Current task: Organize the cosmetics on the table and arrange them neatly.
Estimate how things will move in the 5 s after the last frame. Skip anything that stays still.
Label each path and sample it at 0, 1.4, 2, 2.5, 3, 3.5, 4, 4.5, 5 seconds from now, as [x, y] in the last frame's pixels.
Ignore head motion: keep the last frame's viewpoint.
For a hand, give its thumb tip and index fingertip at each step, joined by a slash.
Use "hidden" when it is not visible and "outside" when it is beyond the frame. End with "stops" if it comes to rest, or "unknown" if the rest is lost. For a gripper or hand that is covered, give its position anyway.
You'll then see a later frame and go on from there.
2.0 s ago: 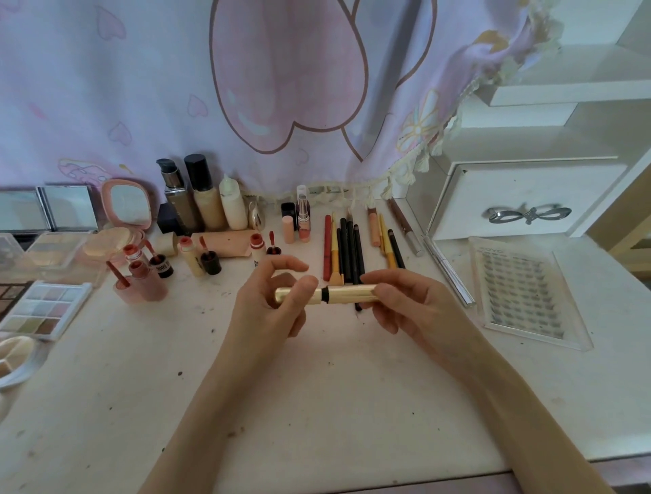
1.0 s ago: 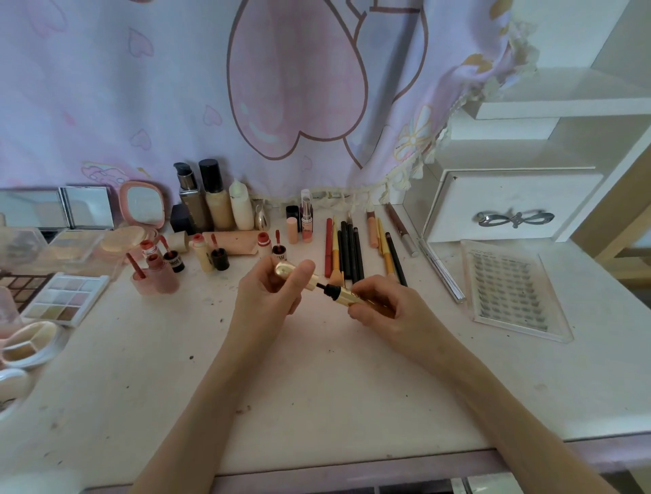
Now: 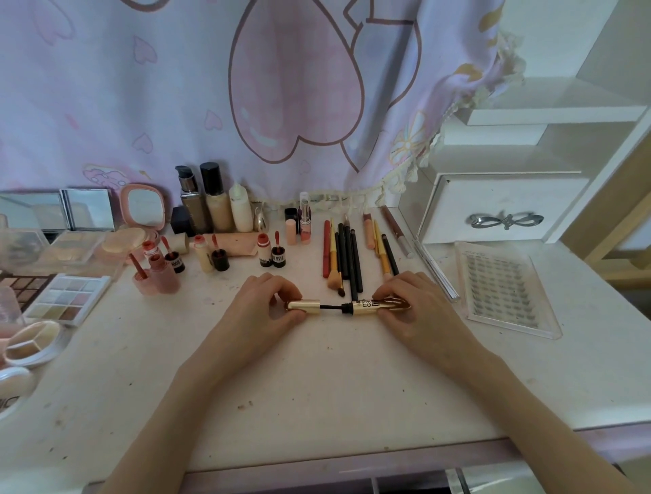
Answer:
gold mascara tube: [372, 306] [380, 300] [380, 312] [379, 317] stops
silver mascara tube: [442, 279] [442, 279] [442, 279] [439, 268] [436, 259] [381, 303] [371, 312] [377, 329] [375, 342]
silver mascara cap with wand: [421, 250] [421, 250] [421, 250] [421, 250] [425, 244] [343, 301] [326, 318] [325, 327] [320, 341]
left hand: [309, 307]/[306, 295] [314, 301]/[314, 287] [315, 317]/[314, 302] [325, 320]/[316, 290] [318, 298]/[312, 273] [349, 302]/[349, 284] [325, 298]/[324, 318] [338, 338]/[331, 314] [307, 343]/[313, 329]
right hand: [378, 309]/[372, 300] [384, 302]/[375, 292] [383, 312]/[373, 302] [407, 267]/[406, 260] [436, 258]/[441, 260] [363, 287]/[371, 307] [350, 316]/[342, 311] [361, 330]/[360, 327] [378, 341]/[367, 331]

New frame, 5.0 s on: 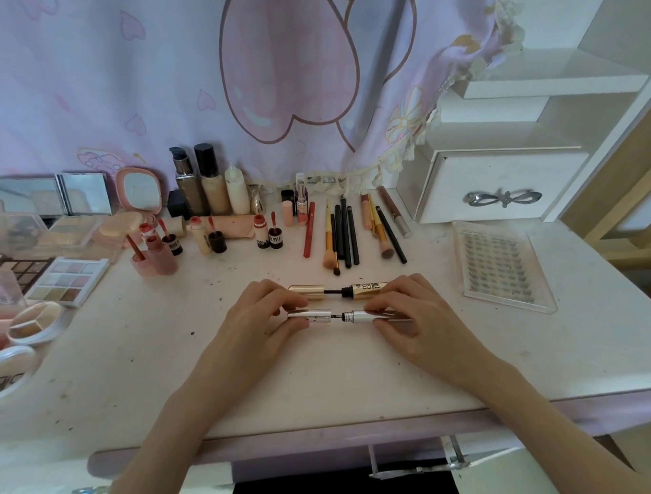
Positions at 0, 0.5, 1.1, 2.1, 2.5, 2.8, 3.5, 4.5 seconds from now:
silver mascara tube: [370, 317] [368, 314] [373, 312] [382, 322] [394, 314] [373, 315] [361, 315] [364, 316]
silver mascara cap with wand: [316, 317] [314, 317] [313, 317] [300, 327] [290, 331] [320, 334] [334, 336] [337, 336]
left hand: [304, 320]/[310, 306] [299, 323]/[300, 316] [307, 325]/[299, 302] [285, 327]/[293, 312] [274, 332]/[283, 319] [305, 339]/[308, 327] [320, 345]/[319, 331] [303, 291]/[309, 278]
right hand: [374, 317]/[364, 308] [378, 313]/[370, 308] [377, 307]/[372, 298] [390, 320]/[384, 313] [410, 319]/[392, 302] [396, 316]/[384, 310] [385, 315]/[371, 309] [377, 284]/[368, 274]

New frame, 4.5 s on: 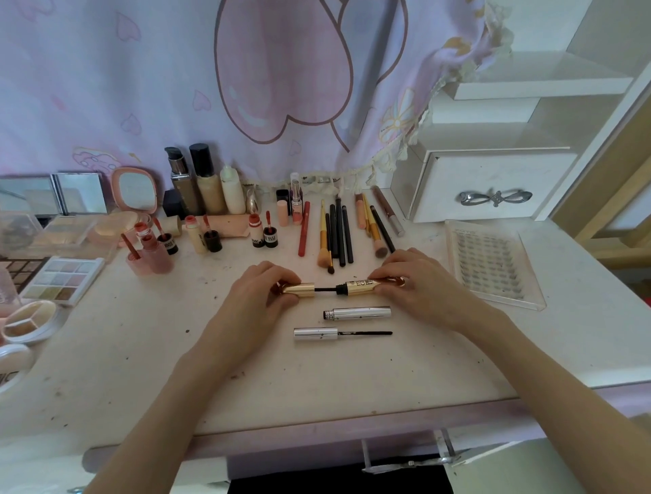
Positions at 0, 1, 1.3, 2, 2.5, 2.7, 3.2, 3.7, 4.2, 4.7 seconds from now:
gold mascara tube: [366, 286] [369, 289] [377, 284] [353, 275] stops
gold mascara cap with wand: [302, 290] [291, 295] [270, 291] [318, 289] stops
slim brownish-pink cosmetic tube: [381, 201] [381, 201] [381, 201] [381, 201] [381, 201] [381, 201] [382, 201] [401, 203] [317, 192] [239, 184]
silver cap with pink wand: [396, 225] [396, 225] [396, 225] [396, 225] [396, 225] [396, 225] [397, 219] [437, 202] [356, 173] [282, 145]
left hand: [297, 290]/[303, 276] [279, 294]/[288, 283] [256, 290]/[262, 277] [304, 289]/[308, 274] [306, 292]/[308, 272] [307, 296]/[305, 266] [275, 280]/[280, 263] [269, 282]/[278, 266] [315, 203]/[302, 199] [251, 197]/[242, 188]
right hand: [370, 282]/[361, 273] [377, 285]/[366, 275] [384, 282]/[375, 272] [370, 267]/[352, 261] [370, 265]/[356, 259] [384, 244]/[373, 239] [404, 224]/[409, 230] [452, 197]/[447, 202] [366, 143]/[374, 182] [269, 136]/[282, 169]

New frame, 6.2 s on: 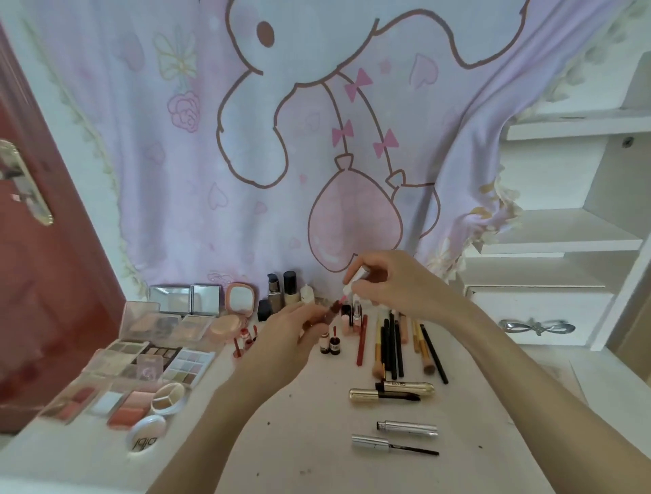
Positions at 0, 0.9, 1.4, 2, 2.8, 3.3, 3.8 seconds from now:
slim brownish-pink cosmetic tube: [330, 315] [311, 339] [323, 352] [325, 343] [326, 342] [326, 342] [285, 342]
silver cap with pink wand: [355, 280] [380, 253] [391, 314] [393, 328] [392, 344] [393, 346] [370, 349]
left hand: [324, 317]/[334, 312] [314, 323]/[319, 322] [323, 341]/[326, 342] [327, 341]/[328, 334] [327, 352]/[327, 343] [327, 355]/[326, 343] [288, 355]/[288, 346]
right hand: [346, 284]/[341, 286] [386, 249]/[379, 250] [391, 316]/[386, 312] [393, 333]/[384, 325] [393, 352]/[389, 339] [394, 352]/[388, 341] [369, 348]/[366, 343]

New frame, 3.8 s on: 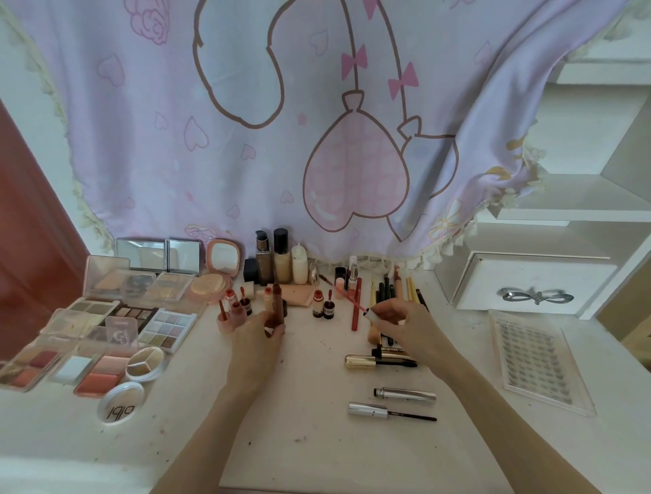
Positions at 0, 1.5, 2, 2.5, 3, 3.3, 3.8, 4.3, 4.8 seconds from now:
silver cap with pink wand: [371, 317] [289, 355] [281, 359] stops
black makeup pencil: [421, 300] [421, 300] [421, 300] [421, 300] [425, 307] [431, 304] [437, 324] stops
large yellow brush with brown bristles: [412, 292] [412, 292] [412, 292] [412, 292] [412, 292] [418, 308] [452, 270] [432, 280] [421, 289]
yellow and black makeup brush pair: [375, 309] [375, 309] [375, 309] [375, 309] [375, 309] [375, 309] [375, 309] [379, 295] [378, 298]
left hand: [281, 320]/[279, 310] [243, 369]/[249, 356] [242, 367]/[248, 355] [304, 357]/[314, 337] [333, 349]/[337, 320] [332, 351]/[338, 320] [327, 342]/[337, 318] [376, 310]/[379, 301] [381, 311]/[376, 302]
right hand: [370, 316]/[366, 309] [288, 352]/[297, 343] [291, 349]/[297, 342] [365, 337]/[361, 335] [414, 308]/[421, 313] [423, 313]/[425, 317] [460, 270]/[463, 273] [423, 281]/[431, 288] [414, 289]/[418, 299]

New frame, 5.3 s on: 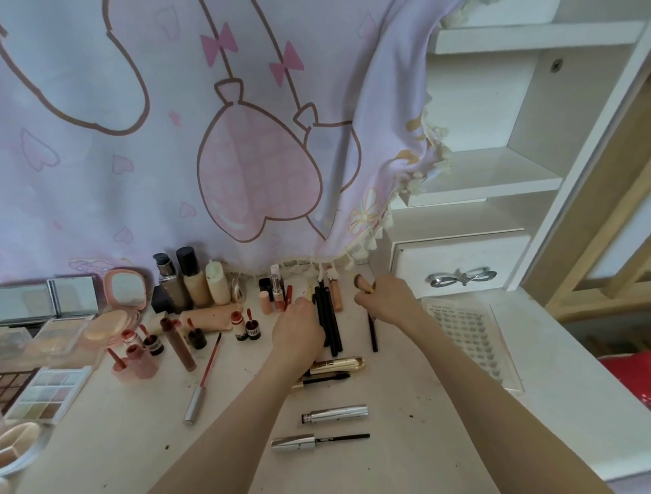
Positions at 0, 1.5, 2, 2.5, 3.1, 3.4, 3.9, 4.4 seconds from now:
large yellow brush with brown bristles: [369, 289] [354, 346] [326, 362] [215, 467] outside [198, 464] [178, 451] [193, 452]
thin yellow makeup brush: hidden [311, 268] [271, 295] [125, 395] [99, 463] [125, 424] [131, 410] [153, 450]
yellow and black makeup brush pair: [312, 304] [318, 287] [258, 333] [154, 438] outside [134, 491] outside outside
left hand: [311, 321]/[306, 313] [284, 291]/[290, 284] [226, 310]/[244, 288] [113, 405]/[128, 392] outside/[115, 476] outside/[107, 470] [98, 458]/[85, 461] [106, 430]/[120, 425]
right hand: [362, 296]/[375, 301] [305, 273]/[303, 306] [279, 321]/[274, 338] [135, 426]/[129, 455] [112, 479]/outside [133, 440]/[136, 471] [121, 415]/[122, 422] [147, 397]/[148, 427]

